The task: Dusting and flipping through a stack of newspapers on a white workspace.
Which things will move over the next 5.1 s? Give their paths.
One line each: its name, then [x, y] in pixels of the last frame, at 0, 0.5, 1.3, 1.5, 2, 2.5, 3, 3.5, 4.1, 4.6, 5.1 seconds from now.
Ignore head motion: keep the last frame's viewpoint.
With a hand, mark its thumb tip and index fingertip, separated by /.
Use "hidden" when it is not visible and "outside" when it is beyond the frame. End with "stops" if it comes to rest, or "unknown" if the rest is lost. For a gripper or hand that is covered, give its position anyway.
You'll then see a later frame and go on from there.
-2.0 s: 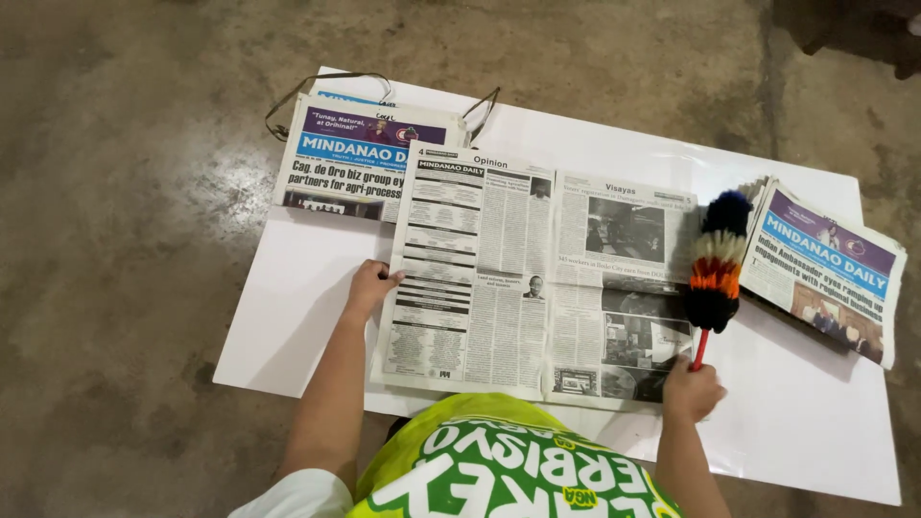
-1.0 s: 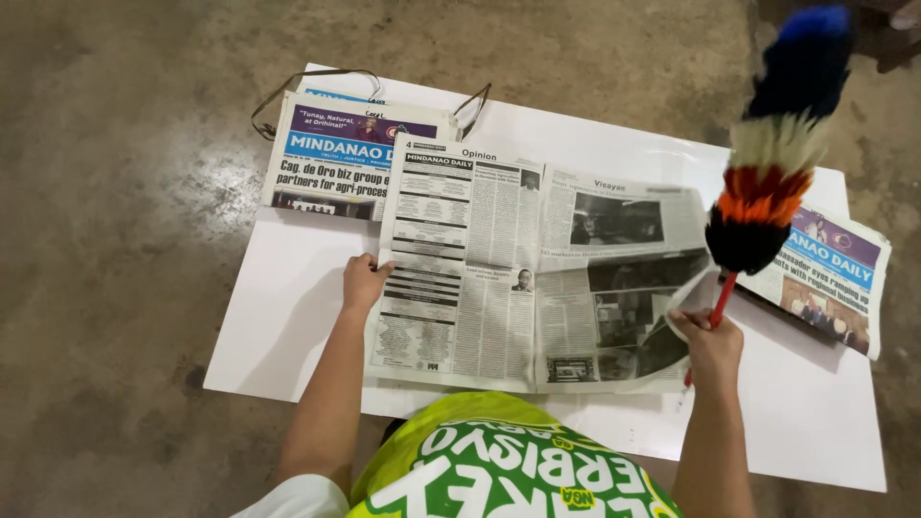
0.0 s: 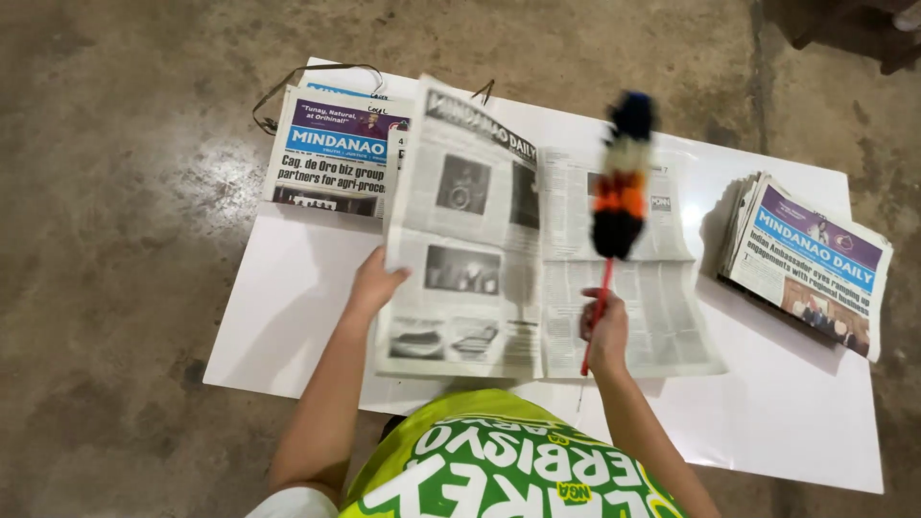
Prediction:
multicolored duster with red handle: [620, 196] [476, 267] [513, 300] [638, 264] [678, 251] [687, 223] [680, 215] [636, 229] [675, 218] [696, 209] [779, 225]
newspaper with 'Multiple murder raps' headline: [541, 256] [525, 265] [523, 263] [518, 260] [509, 259] [488, 258] [460, 251] [453, 256] [472, 255] [485, 257] [520, 248]
left hand: [412, 274]/[395, 252] [388, 290]/[369, 277] [381, 273]/[369, 282] [379, 272]/[365, 282] [369, 271]/[348, 266] [481, 277]/[481, 263] [617, 337]/[603, 306] [584, 335]/[586, 295] [590, 340]/[578, 302] [536, 303]/[546, 283] [377, 239]/[374, 235]
right hand: [607, 293]/[585, 292] [552, 346]/[533, 313] [584, 366]/[571, 343] [641, 357]/[650, 357] [663, 349]/[673, 354] [650, 345]/[676, 348] [611, 355]/[648, 352] [614, 336]/[600, 342] [626, 318]/[621, 336] [615, 321]/[636, 335] [676, 330]/[684, 333]

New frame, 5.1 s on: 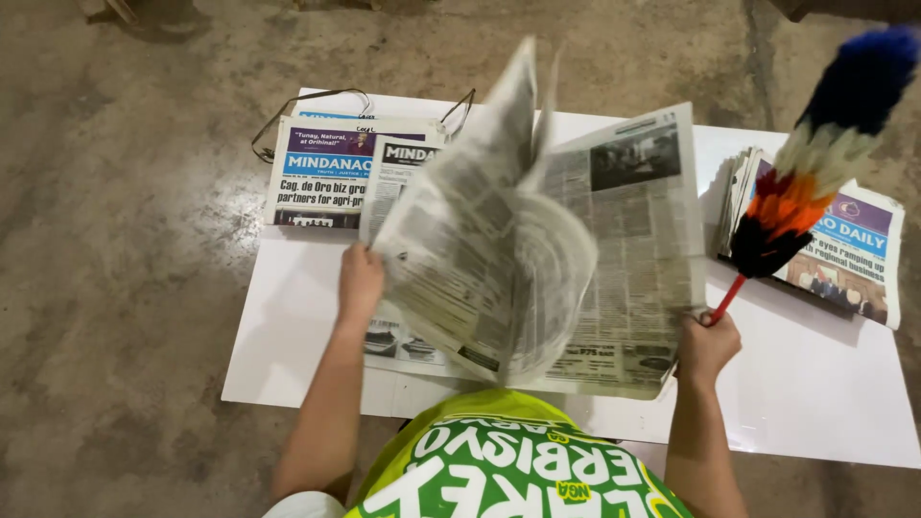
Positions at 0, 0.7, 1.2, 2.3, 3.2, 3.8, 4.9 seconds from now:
multicolored duster with red handle: [784, 204] [621, 188] [844, 155] [669, 225] [702, 266] [696, 245] [538, 226]
newspaper with 'Multiple murder raps' headline: [521, 252] [520, 268] [524, 269] [510, 277] [526, 279] [519, 285] [520, 275]
left hand: [378, 256]/[376, 252] [405, 256]/[407, 246] [557, 330]/[562, 289] [428, 344]/[411, 306] [366, 265]/[360, 265] [364, 273]/[348, 266] [341, 254]/[387, 266]
right hand: [689, 320]/[698, 322] [603, 297]/[603, 298] [751, 305]/[727, 292] [651, 318]/[660, 290] [650, 346]/[674, 358] [655, 349]/[675, 351] [550, 325]/[543, 329]

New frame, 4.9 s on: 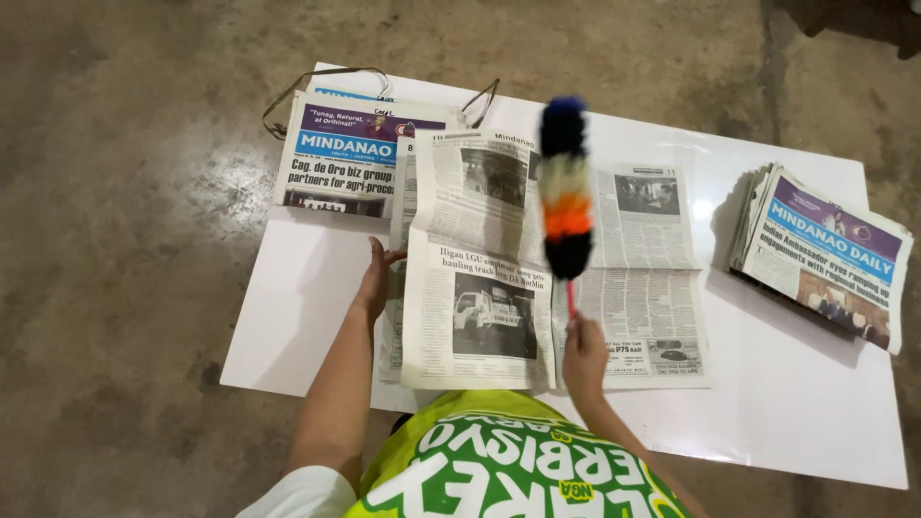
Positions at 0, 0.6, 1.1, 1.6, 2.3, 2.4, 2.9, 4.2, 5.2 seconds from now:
multicolored duster with red handle: [567, 219] [601, 240] [517, 258] [689, 246] [725, 272] [728, 266] [521, 224] [503, 281] [689, 266]
newspaper with 'Multiple murder raps' headline: [547, 266] [569, 270] [563, 274] [559, 268] [551, 267] [547, 265] [522, 269] [545, 264] [558, 244]
left hand: [371, 233]/[412, 249] [412, 264]/[408, 263] [431, 257]/[408, 247] [424, 257]/[405, 252] [408, 251]/[395, 249] [402, 249]/[392, 248] [446, 259]/[456, 252] [478, 258]/[462, 243] [474, 264]/[481, 265]
right hand: [573, 318]/[565, 322] [617, 339]/[620, 320] [558, 347]/[558, 322] [665, 332]/[674, 320] [678, 343]/[698, 359] [686, 345]/[696, 344] [498, 350]/[520, 350] [553, 353]/[542, 327] [683, 352]/[695, 337]

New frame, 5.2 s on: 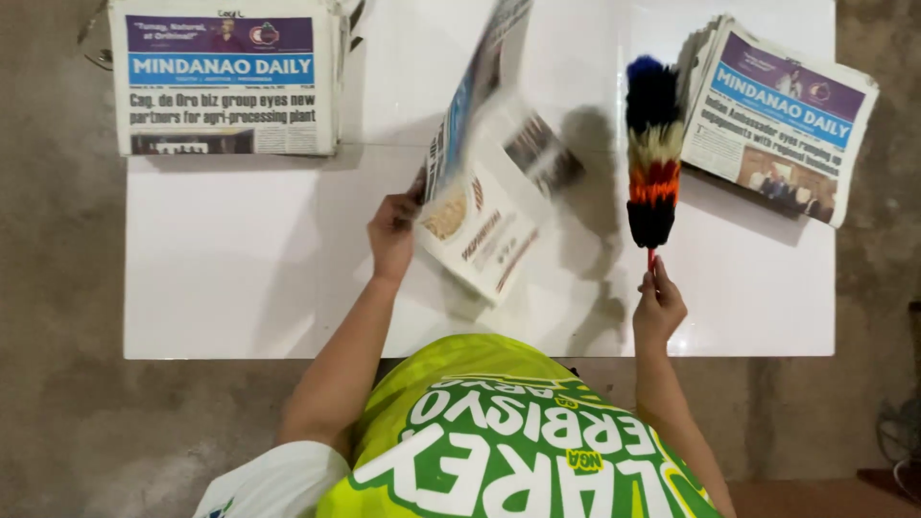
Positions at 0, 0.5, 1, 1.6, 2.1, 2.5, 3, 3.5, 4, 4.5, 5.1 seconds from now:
multicolored duster with red handle: [653, 181] [491, 242] [610, 173] [854, 200] outside [801, 110] [900, 190] [516, 185] [541, 180] [582, 174] [445, 230]
newspaper with 'Multiple murder raps' headline: [486, 180] [492, 170] [506, 214] [606, 150] outside [758, 85] [770, 81] [801, 133] stops
newspaper with 'Cag. de Oro biz group' headline: [223, 78] [223, 78] [223, 78] [223, 78] [223, 78] [223, 78] [223, 78] [223, 78] [242, 68] [317, 119] [451, 184]
left hand: [411, 208]/[418, 209] [459, 270]/[452, 244] [448, 209]/[421, 173] [445, 134]/[459, 117] outside [630, 107]/[620, 97] [632, 80]/[611, 63] [397, 113]/[378, 80] [324, 132]/[323, 121] [401, 151]/[403, 144] [419, 244]/[374, 203]
right hand: [647, 276]/[660, 259] [562, 287]/[547, 269] [626, 259]/[634, 238] [770, 264]/[762, 257] [837, 245]/[831, 229] [747, 210]/[758, 186] [802, 258]/[806, 252] [555, 263]/[550, 264] [557, 269]/[552, 272] [582, 261]/[576, 262] [516, 293]/[499, 267]

